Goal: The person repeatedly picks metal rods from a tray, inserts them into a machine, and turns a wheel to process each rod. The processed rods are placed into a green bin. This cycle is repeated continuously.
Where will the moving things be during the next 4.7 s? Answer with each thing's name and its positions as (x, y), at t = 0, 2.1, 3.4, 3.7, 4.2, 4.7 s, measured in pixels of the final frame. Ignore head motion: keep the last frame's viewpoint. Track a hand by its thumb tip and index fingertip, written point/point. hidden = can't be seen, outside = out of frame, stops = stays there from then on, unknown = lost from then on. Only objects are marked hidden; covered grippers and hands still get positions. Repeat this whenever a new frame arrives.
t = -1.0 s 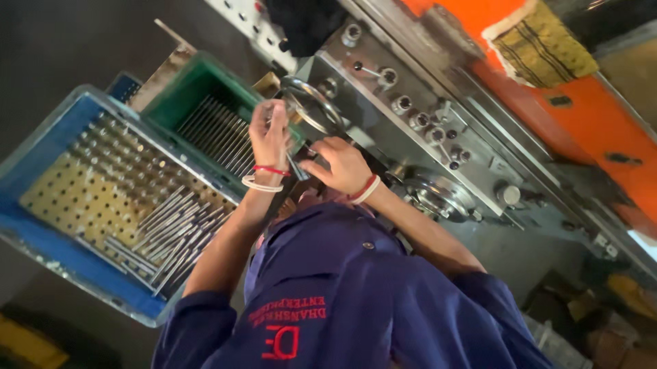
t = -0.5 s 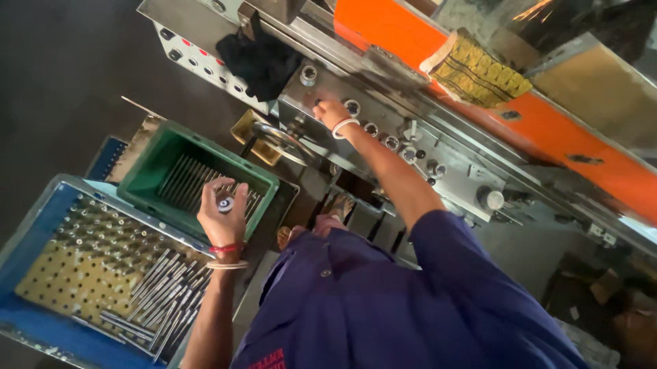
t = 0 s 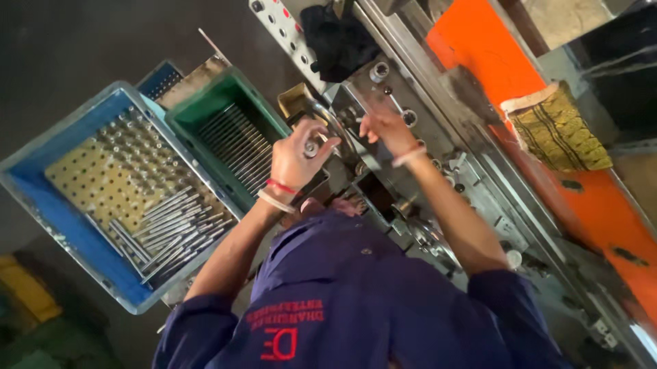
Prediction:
steel rod 1: hidden outside (638, 41) (634, 30) (639, 23) (655, 60)
steel rod 2: (310, 148) (599, 89) (640, 33) outside outside hidden
left hand: (336, 141)/(322, 132) outside (637, 5)/(630, 9) (634, 4)/(628, 11) outside outside
right hand: (369, 119)/(365, 131) outside outside outside outside (551, 231)/(577, 222)

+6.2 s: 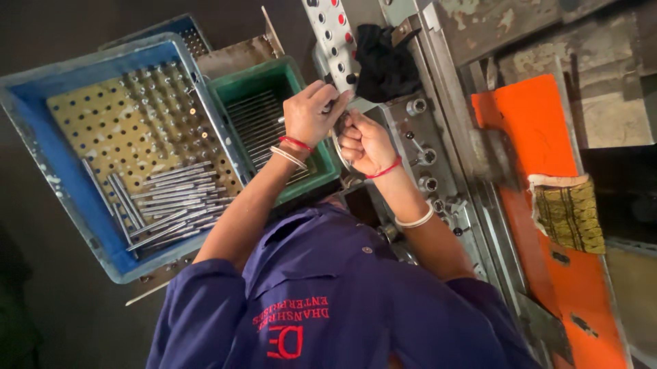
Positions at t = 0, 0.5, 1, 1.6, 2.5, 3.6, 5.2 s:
ball-tipped control lever: (418, 146) (418, 146) (418, 146) (418, 146) (418, 146) (431, 144) (444, 131)
steel rod 1: (335, 118) (339, 100) (311, 127) (296, 148) hidden hidden hidden
steel rod 3: hidden hidden hidden (208, 208) (324, 170) (299, 158) (372, 177)
left hand: (349, 92)/(333, 99) (337, 81)/(331, 95) (256, 85)/(258, 91) (211, 210)/(204, 204) (299, 138)/(303, 150) (324, 158)/(313, 144) (377, 156)/(368, 167)
right hand: (357, 109)/(354, 123) (352, 107)/(347, 112) (325, 137)/(326, 133) (306, 147)/(299, 144) (338, 191)/(340, 196) (425, 130)/(416, 137) (371, 194)/(389, 215)

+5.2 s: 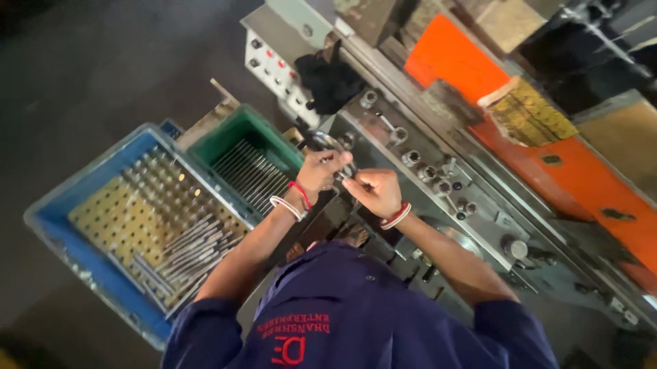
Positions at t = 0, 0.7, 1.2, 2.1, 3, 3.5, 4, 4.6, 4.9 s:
steel rod 2: (610, 43) (610, 43) (610, 43) (610, 43) (570, 35) (575, 30) (579, 35) (585, 40) (592, 23)
steel rod 3: (342, 172) (509, 59) (543, 93) (559, 88) (568, 65) (574, 50) (576, 52) (584, 57) (596, 40)
left hand: (340, 154)/(338, 167) outside (610, 0)/(598, 11) (580, 14)/(581, 21) (579, 23)/(583, 34) (573, 16)/(581, 24) (570, 17)/(576, 21) (578, 16)/(581, 15) (609, 18)/(607, 14)
right hand: (345, 186)/(370, 197) outside outside outside outside outside outside outside outside

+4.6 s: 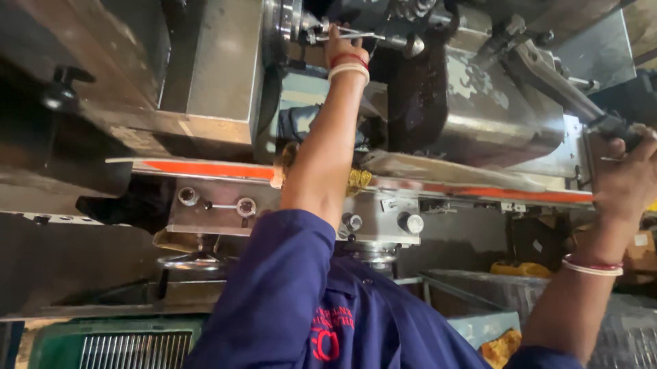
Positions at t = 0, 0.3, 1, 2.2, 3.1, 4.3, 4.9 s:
ball-tipped control lever: (225, 206) (225, 206) (223, 223) (248, 222) (248, 222) (237, 201) (234, 197)
long tailstock lever: (560, 84) (553, 61) hidden hidden hidden hidden hidden
steel rod 2: (349, 37) (339, 31) hidden (112, 342) (191, 345) hidden hidden
steel rod 4: hidden hidden hidden hidden hidden outside (141, 353)
left hand: (331, 22)/(334, 17) (349, 19)/(347, 15) (63, 254)/(51, 247) (112, 305)/(129, 311) outside outside (163, 328)/(139, 323)
right hand: (619, 134)/(642, 136) (536, 190)/(552, 171) (231, 233)/(218, 217) (153, 298)/(159, 300) (209, 320)/(201, 327) (240, 198)/(244, 194) (237, 195)/(238, 189)

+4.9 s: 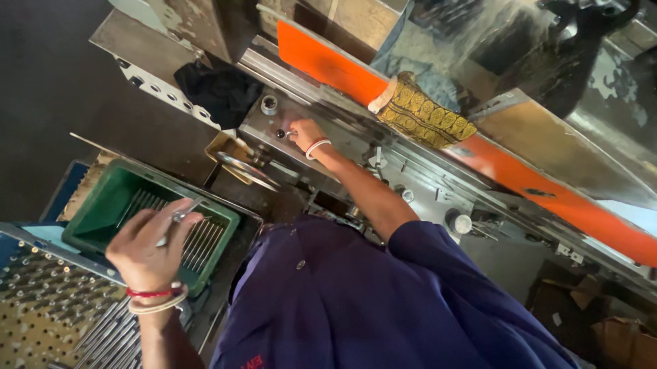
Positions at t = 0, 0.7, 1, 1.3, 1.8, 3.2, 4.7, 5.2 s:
ball-tipped control lever: (293, 133) (305, 125) stops
steel rod 4: (170, 228) (198, 191) (248, 180) (270, 188) (281, 198) (287, 221) (494, 72) (488, 48)
left hand: (197, 215)/(179, 199) (215, 185)/(214, 183) (193, 165)/(214, 174) (250, 176)/(255, 177) (253, 168)/(270, 174) (285, 200)/(287, 219) outside/(527, 10) outside
right hand: (288, 137)/(292, 131) (253, 184)/(251, 191) (275, 194)/(278, 199) (291, 200)/(303, 198) (297, 214)/(305, 213) (301, 234)/(297, 229) unknown

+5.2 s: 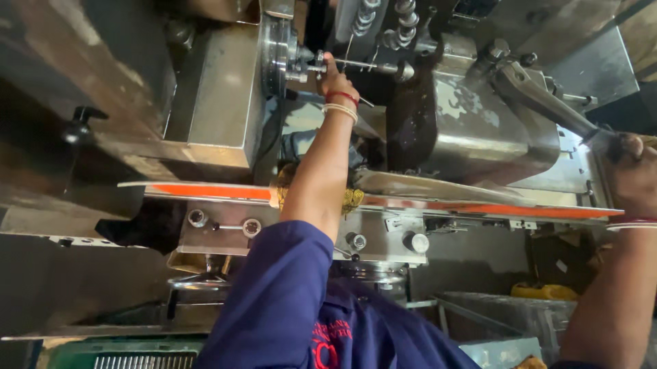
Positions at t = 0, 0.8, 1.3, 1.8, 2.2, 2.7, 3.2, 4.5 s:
ball-tipped control lever: (232, 227) (232, 227) (232, 227) (232, 227) (232, 227) (242, 234) (229, 269) (229, 269)
steel rod 3: (356, 64) (341, 84) (341, 64) (351, 60) (352, 111) (227, 250) outside outside
steel rod 4: (359, 97) (357, 74) (355, 58) (363, 52) hidden hidden hidden hidden
left hand: (323, 51)/(338, 63) (331, 64)/(331, 65) (327, 58)/(330, 56) (328, 52)/(335, 50) (375, 68)/(376, 55) (99, 263)/(92, 253) (116, 340)/(133, 345) outside

